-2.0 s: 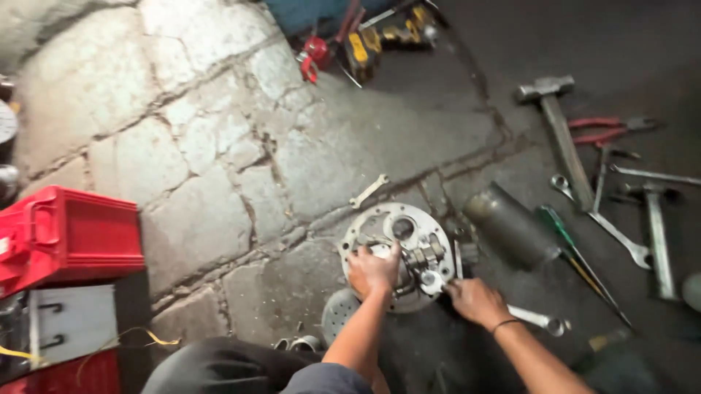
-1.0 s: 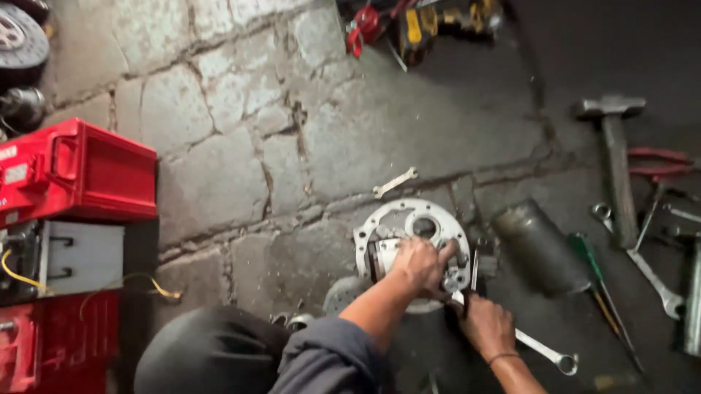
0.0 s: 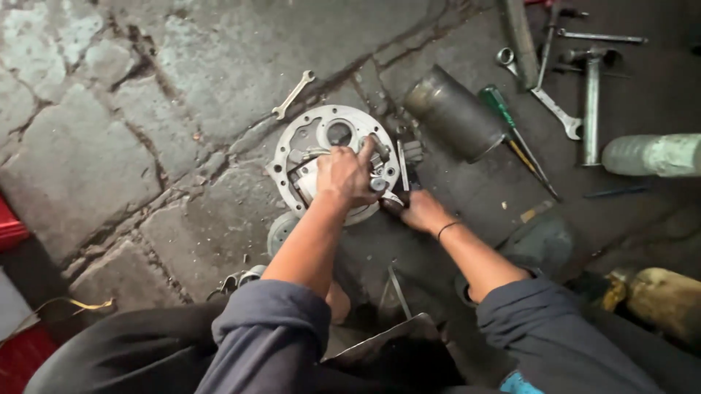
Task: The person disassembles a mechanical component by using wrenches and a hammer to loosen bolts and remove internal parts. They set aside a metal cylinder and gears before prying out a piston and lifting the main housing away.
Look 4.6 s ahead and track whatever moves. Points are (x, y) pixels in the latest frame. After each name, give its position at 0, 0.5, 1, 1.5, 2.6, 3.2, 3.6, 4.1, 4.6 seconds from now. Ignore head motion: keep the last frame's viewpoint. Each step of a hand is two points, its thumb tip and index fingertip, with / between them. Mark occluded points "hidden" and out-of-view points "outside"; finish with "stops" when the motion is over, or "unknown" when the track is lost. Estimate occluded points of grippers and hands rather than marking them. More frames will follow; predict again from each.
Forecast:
large silver combination wrench: (429, 219) (425, 219) (432, 210) (411, 206) (426, 212) (418, 232) (422, 230) (426, 218) (430, 223)
wooden-handled sledge hammer: (518, 31) (518, 31) (518, 31) (518, 31) (679, 9) outside outside outside outside
left hand: (377, 196)/(366, 136) (379, 189)/(364, 126) (387, 179)/(361, 125) (386, 180)/(406, 183) (358, 157)/(374, 160) (358, 170)/(375, 177) (359, 169)/(375, 175) (369, 187)/(383, 179) (385, 185)/(397, 194)
right hand: (386, 205)/(395, 203) (386, 196)/(401, 203) (400, 193)/(405, 183) (409, 187)/(406, 182) (638, 132)/(657, 144) (589, 376)/(603, 328) (520, 324)/(525, 321) (522, 318)/(531, 324) (533, 293)/(527, 313)

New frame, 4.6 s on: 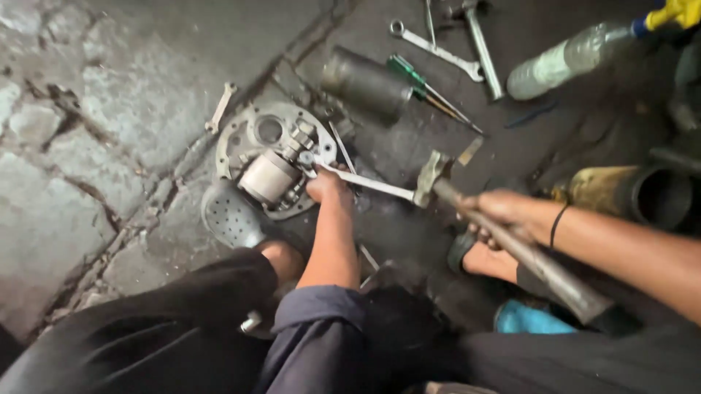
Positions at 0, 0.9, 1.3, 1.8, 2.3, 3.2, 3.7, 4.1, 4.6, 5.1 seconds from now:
large silver combination wrench: (369, 183) (367, 193) (367, 194) (368, 206) (366, 209) (366, 211) (364, 207) (359, 210) (352, 217) (362, 208)
wooden-handled sledge hammer: (515, 243) (494, 275) (507, 144) (500, 204) (475, 229) (468, 231) (468, 185) (490, 201) (437, 243) (460, 199)
left hand: (318, 161)/(332, 166) (317, 171)/(328, 171) (320, 170)/(327, 168) (324, 173)/(335, 180) (328, 167)/(335, 169) (333, 166)/(340, 170) (326, 164)/(335, 166) (329, 166)/(337, 168) (330, 168)/(339, 176) (333, 160)/(342, 165)
right hand: (460, 200)/(463, 220) (444, 227)/(452, 247) (485, 131)/(486, 137) (458, 188)/(463, 195) (434, 212)/(433, 220) (434, 215)/(428, 226) (461, 177)/(452, 182) (458, 190)/(458, 199) (403, 226)/(408, 237) (460, 186)/(449, 194)

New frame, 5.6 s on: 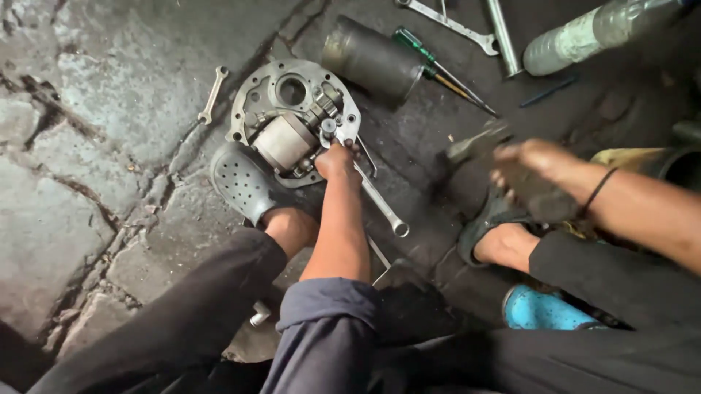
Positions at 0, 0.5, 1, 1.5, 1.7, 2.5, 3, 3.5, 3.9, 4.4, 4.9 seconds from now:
round metal housing with piston and gears: (294, 121) (294, 121) (294, 121) (294, 121) (294, 121) (304, 173) (288, 123) (285, 124) (269, 177) (246, 146) (205, 117)
large silver combination wrench: (369, 187) (360, 200) (378, 184) (378, 179) (389, 183) (402, 163) (400, 154) (412, 151) (419, 115) (386, 140) (354, 87)
wooden-handled sledge hammer: (520, 178) (459, 214) (520, 142) (486, 190) (476, 174) (436, 192) stops
left hand: (337, 138)/(345, 140) (336, 140)/(341, 147) (338, 132)/(346, 136) (335, 124)/(349, 131) (345, 134)/(361, 139) (318, 93)/(276, 158) (338, 67)/(275, 151) (345, 80)/(266, 148) (319, 152)/(218, 125) (292, 135)/(217, 97) (279, 123)/(250, 149)
right hand: (498, 153)/(494, 170) (438, 193)/(435, 215) (497, 145)/(491, 154) (466, 185)/(468, 195) (463, 193)/(491, 182) (408, 169)/(406, 176) (402, 175)/(398, 170) (418, 169)/(406, 162) (425, 136)/(411, 129) (359, 118)/(374, 137) (312, 81)/(325, 79)

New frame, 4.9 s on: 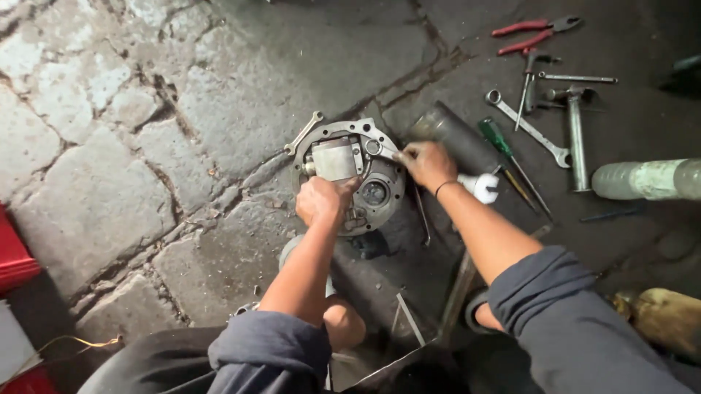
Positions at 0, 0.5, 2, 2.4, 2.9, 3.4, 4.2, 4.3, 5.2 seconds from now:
round metal housing with piston and gears: (350, 177) (345, 179) (337, 181) stops
large silver combination wrench: (429, 169) (423, 176) (394, 197) (413, 184) (424, 170) (380, 209) (372, 213) (386, 206) (421, 175)
right hand: (396, 154)/(406, 154) (390, 159)/(399, 159) (383, 171)/(383, 186) (384, 166)/(390, 175) (390, 156)/(398, 162) (375, 180)/(369, 193) (372, 182)/(363, 197) (383, 176)/(377, 195) (391, 159)/(401, 167)

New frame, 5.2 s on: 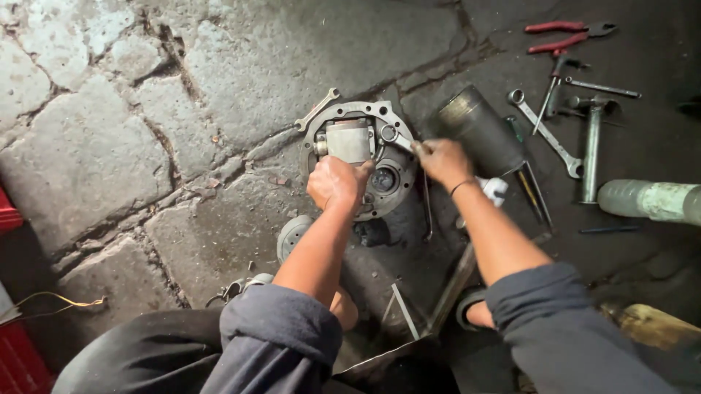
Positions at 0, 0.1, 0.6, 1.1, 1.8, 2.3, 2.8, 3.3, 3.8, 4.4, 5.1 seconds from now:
large silver combination wrench: (441, 162) (448, 149) (400, 193) (413, 189) (419, 184) (444, 159) (396, 194) (446, 154) (416, 185) (403, 189) (454, 153)
right hand: (413, 142)/(421, 152) (415, 137)/(420, 140) (401, 162)/(396, 175) (399, 162)/(400, 173) (400, 157)/(401, 168) (415, 142)/(422, 149) (396, 163)/(394, 173) (415, 140)/(422, 148) (407, 159)/(405, 169) (399, 162)/(393, 175) (424, 141)/(430, 142)

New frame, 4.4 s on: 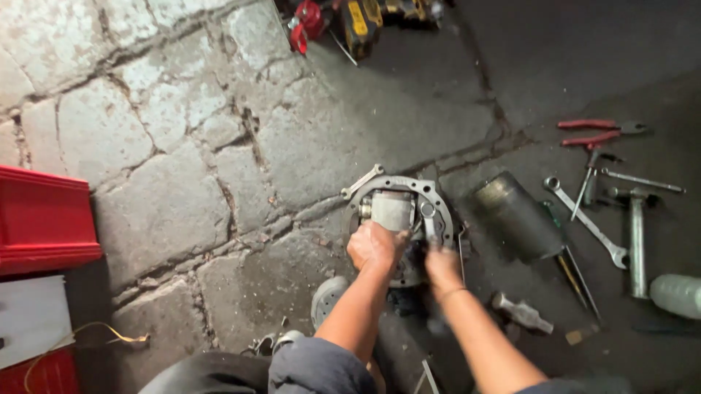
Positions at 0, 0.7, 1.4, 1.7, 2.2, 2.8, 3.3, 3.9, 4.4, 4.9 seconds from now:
large silver combination wrench: (435, 268) (488, 240) (473, 257) (480, 242) (462, 260) (426, 269) (453, 264) (441, 265) (482, 242) (434, 276)
right hand: (432, 242)/(426, 254) (458, 225)/(464, 226) (450, 236)/(453, 243) (452, 221)/(458, 228) (446, 235)/(447, 245) (427, 242)/(418, 249) (440, 241)/(443, 250) (433, 237)/(437, 256) (454, 221)/(461, 229) (436, 244)/(425, 258)

